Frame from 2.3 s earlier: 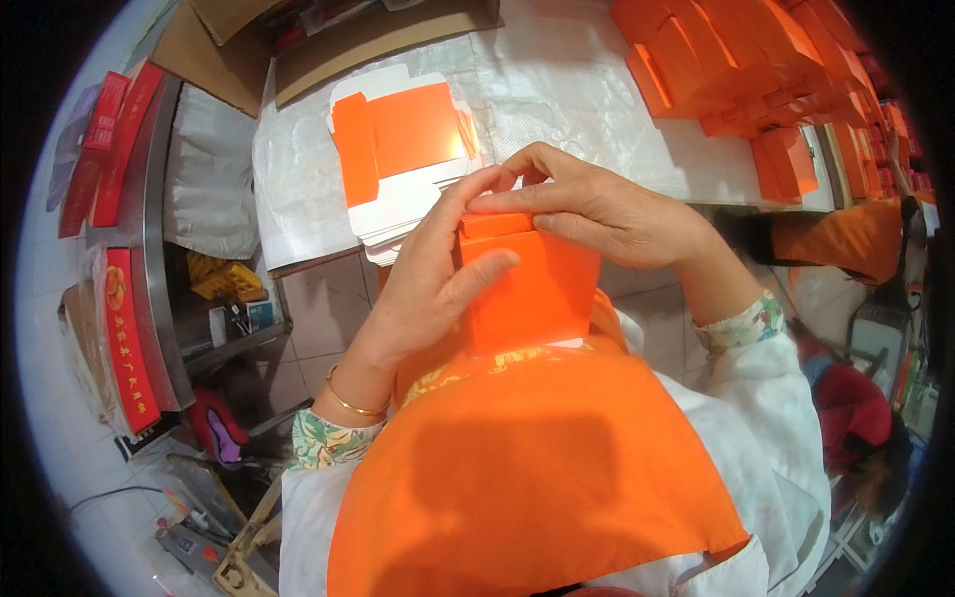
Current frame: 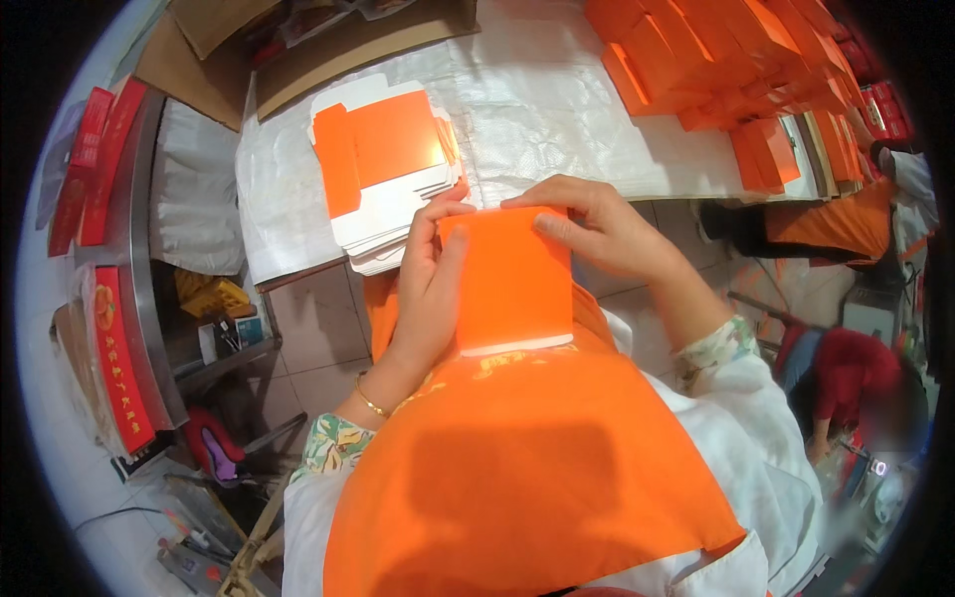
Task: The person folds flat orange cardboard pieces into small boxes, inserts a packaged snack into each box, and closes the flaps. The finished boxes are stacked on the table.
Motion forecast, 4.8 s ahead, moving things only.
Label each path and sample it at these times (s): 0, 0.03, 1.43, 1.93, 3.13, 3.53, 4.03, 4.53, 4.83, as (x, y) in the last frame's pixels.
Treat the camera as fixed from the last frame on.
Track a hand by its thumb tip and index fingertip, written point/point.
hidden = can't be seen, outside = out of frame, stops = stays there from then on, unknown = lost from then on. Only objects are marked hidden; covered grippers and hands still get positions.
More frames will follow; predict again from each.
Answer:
orange cardboard box: (510, 279) (511, 280) (367, 207) (378, 170) (499, 285) (469, 254) (493, 271) (490, 290) (473, 255)
snack in clear packet: hidden hidden (404, 5) (406, 8) (437, 252) (442, 213) (456, 220) stops
left hand: (462, 229)/(472, 210) (463, 224)/(471, 205) (355, 237)/(323, 212) (364, 187)/(344, 165) (473, 287)/(446, 233) (441, 267)/(412, 224) (483, 263)/(448, 222) (466, 264)/(441, 230) (443, 264)/(400, 207)
right hand: (540, 220)/(514, 207) (540, 219)/(515, 207) (401, 31)/(380, 3) (404, 17)/(401, 5) (460, 251)/(430, 245) (568, 166)/(557, 139) (496, 220)/(491, 206) (461, 238)/(439, 232) (555, 162)/(542, 117)

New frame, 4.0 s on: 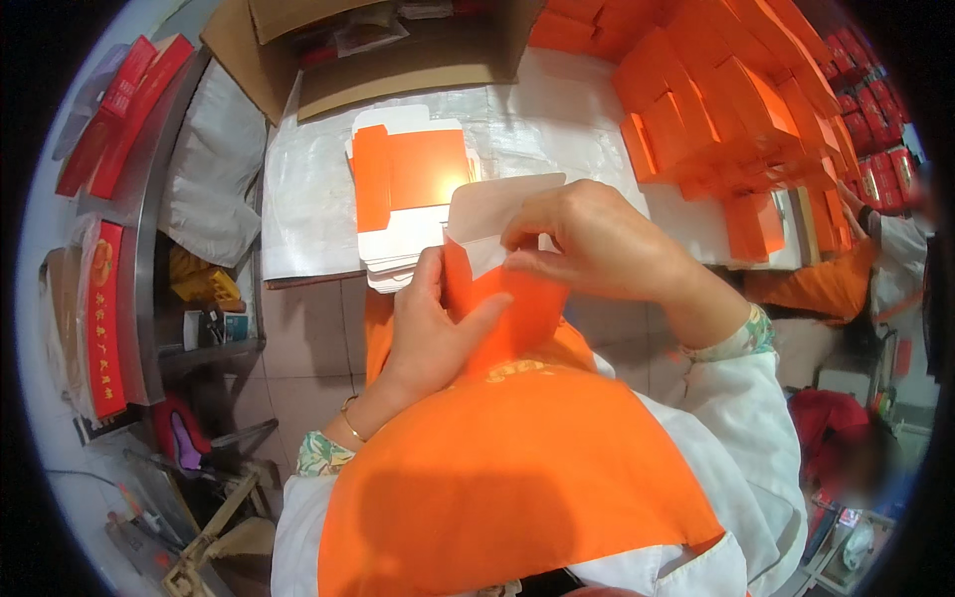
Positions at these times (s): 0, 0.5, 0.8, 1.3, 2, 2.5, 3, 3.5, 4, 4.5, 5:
orange cardboard box: (510, 306) (505, 322) (494, 289) (503, 298) (509, 313) (511, 312) (509, 316) (509, 313) (510, 311) (513, 314) (516, 324)
snack in clear packet: (486, 257) (484, 259) (483, 261) (480, 263) (494, 284) (502, 281) hidden hidden hidden hidden hidden
left hand: (502, 298)/(474, 257) (485, 297)/(466, 264) (467, 293)/(433, 236) (479, 297)/(443, 230) (448, 276)/(464, 277) (452, 281)/(458, 272) (457, 283)/(471, 274) (457, 290)/(450, 280) (463, 285)/(461, 253) (479, 309)/(501, 260) (489, 315)/(508, 271)
right hand: (522, 262)/(518, 249) (490, 273)/(472, 265) (579, 220)/(574, 181) (569, 242)/(534, 226) (566, 262)/(547, 266) (570, 270)/(555, 259) (566, 265)/(552, 245) (563, 287)/(548, 264) (560, 289)/(548, 255) (563, 293)/(547, 258) (548, 309)/(530, 270)

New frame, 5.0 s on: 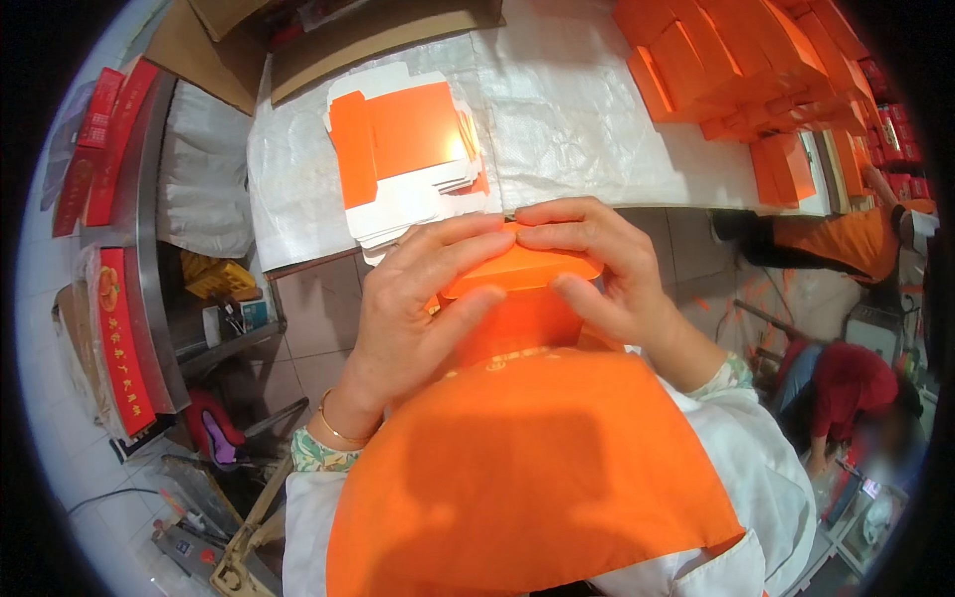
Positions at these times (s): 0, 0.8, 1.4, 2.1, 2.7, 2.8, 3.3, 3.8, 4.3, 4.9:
orange cardboard box: (519, 298) (516, 294) (522, 301) (528, 289) (504, 261) (505, 240) (573, 176) (617, 186) (811, 175) (800, 168)
left hand: (487, 291)/(504, 239) (473, 250)/(498, 224) (479, 261)/(508, 236) (489, 296)/(497, 251) (477, 254)/(443, 189) (470, 215)/(442, 168) (493, 154)/(495, 126) (534, 154)/(540, 138) (525, 170)/(529, 154) (511, 172)/(519, 167)
right hand: (557, 278)/(531, 234) (564, 242)/(529, 215) (579, 257)/(533, 234) (597, 293)/(561, 226) (540, 306)/(535, 233) (542, 275)/(534, 222) (599, 233)/(617, 196) (636, 230)/(663, 196) (824, 201)/(808, 195) (812, 185)/(802, 185)

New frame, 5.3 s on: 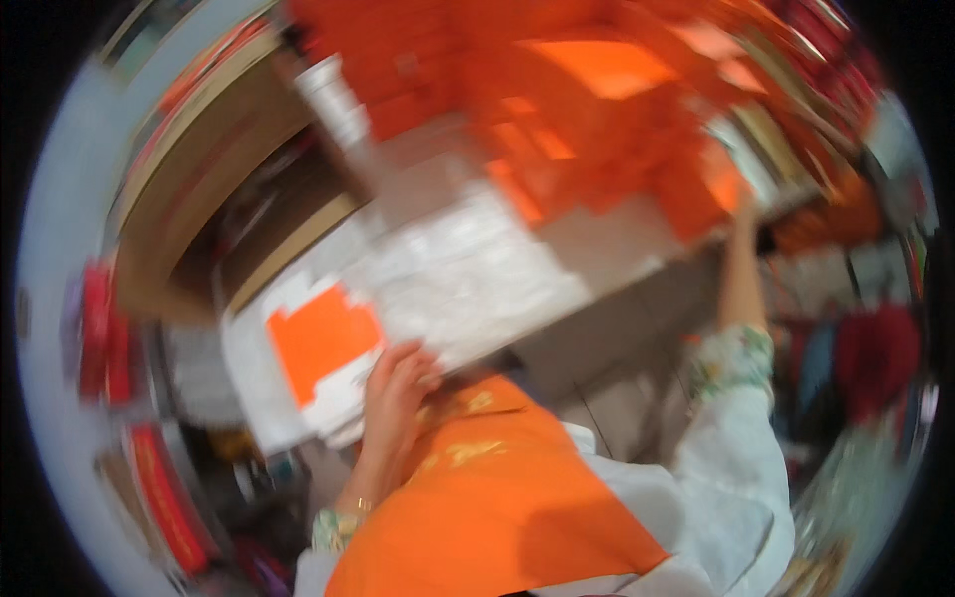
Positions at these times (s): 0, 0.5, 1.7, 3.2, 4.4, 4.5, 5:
orange cardboard box: (324, 337) (324, 337) (288, 347) (284, 379) (351, 422) (358, 425) (381, 411)
left hand: (407, 356)/(414, 342) (301, 381)/(287, 367) (290, 378)/(279, 359) (292, 384)/(279, 346) (332, 404)/(285, 365) (332, 401)/(295, 363) (316, 366)/(338, 355)
right hand: (738, 179)/(729, 178) (448, 326)/(433, 306) (305, 312)/(293, 289) (301, 345)/(286, 271) (355, 354)/(336, 313) (360, 365)/(340, 325) (386, 309)/(387, 324)

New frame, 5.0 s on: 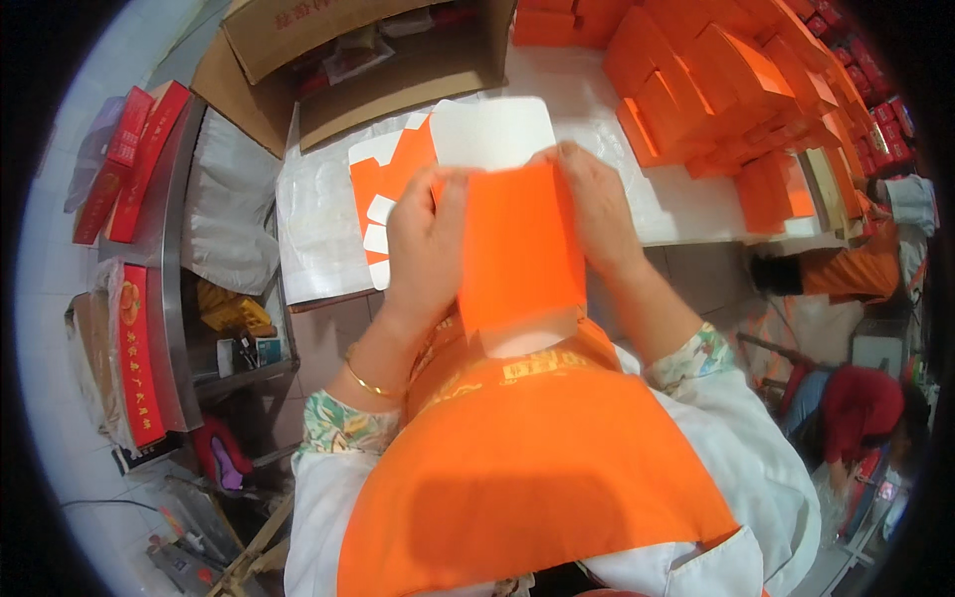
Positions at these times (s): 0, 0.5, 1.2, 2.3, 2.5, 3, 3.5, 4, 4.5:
orange cardboard box: (519, 246) (525, 269) (521, 273) (515, 319) (515, 322) (520, 319) (530, 302) stops
left hand: (465, 179)/(478, 184) (453, 199)/(478, 215) (442, 195)/(456, 221) (458, 251)/(470, 249) (461, 251)/(479, 251) (489, 269)/(500, 247) (509, 286)/(468, 213) (513, 308)/(462, 214) (513, 302)/(458, 211)
right hand: (563, 149)/(535, 174) (573, 171)/(543, 193) (560, 170)/(533, 185) (551, 239)/(526, 245) (555, 242)/(528, 248) (550, 274)/(527, 247) (531, 249)/(500, 219) (529, 214)/(493, 218) (527, 171)/(520, 206)

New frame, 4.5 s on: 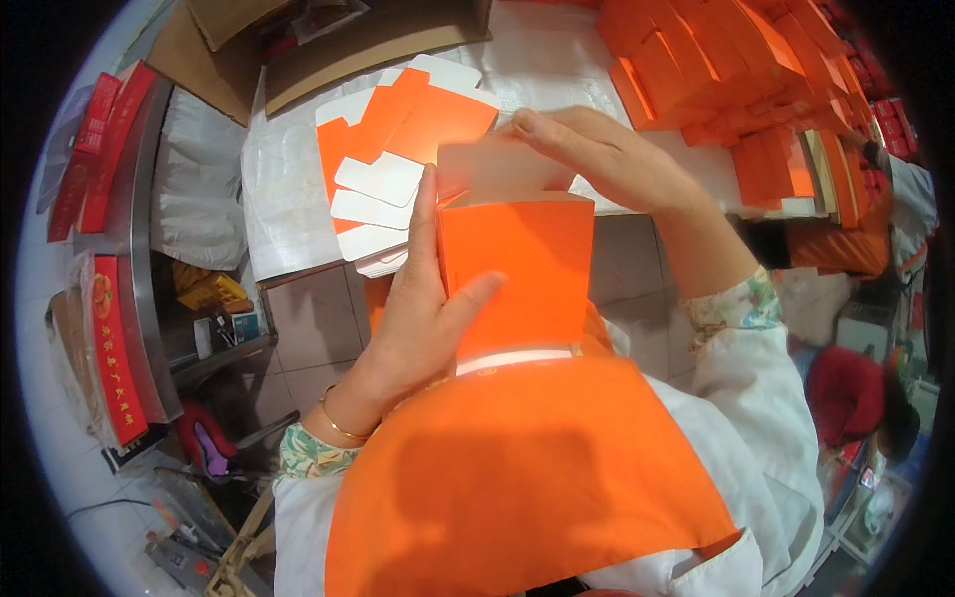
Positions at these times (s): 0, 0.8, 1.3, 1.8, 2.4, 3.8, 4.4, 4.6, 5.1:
orange cardboard box: (518, 272) (526, 284) (523, 288) (527, 287) (529, 287) (523, 284) (510, 293) (513, 292) (518, 295)
left hand: (495, 276)/(433, 172) (508, 291)/(440, 169) (495, 285)/(443, 175) (499, 287)/(449, 172) (498, 280)/(453, 176) (490, 251)/(472, 183) (475, 203)/(474, 204) (472, 205)/(471, 205) (456, 225)/(471, 217)
right hand: (514, 125)/(504, 165) (559, 204)/(490, 179) (541, 206)/(484, 189) (520, 204)/(506, 188) (501, 203)/(503, 192) (532, 199)/(541, 195) (521, 208)/(528, 205) (527, 208)/(530, 206) (559, 212)/(542, 214)

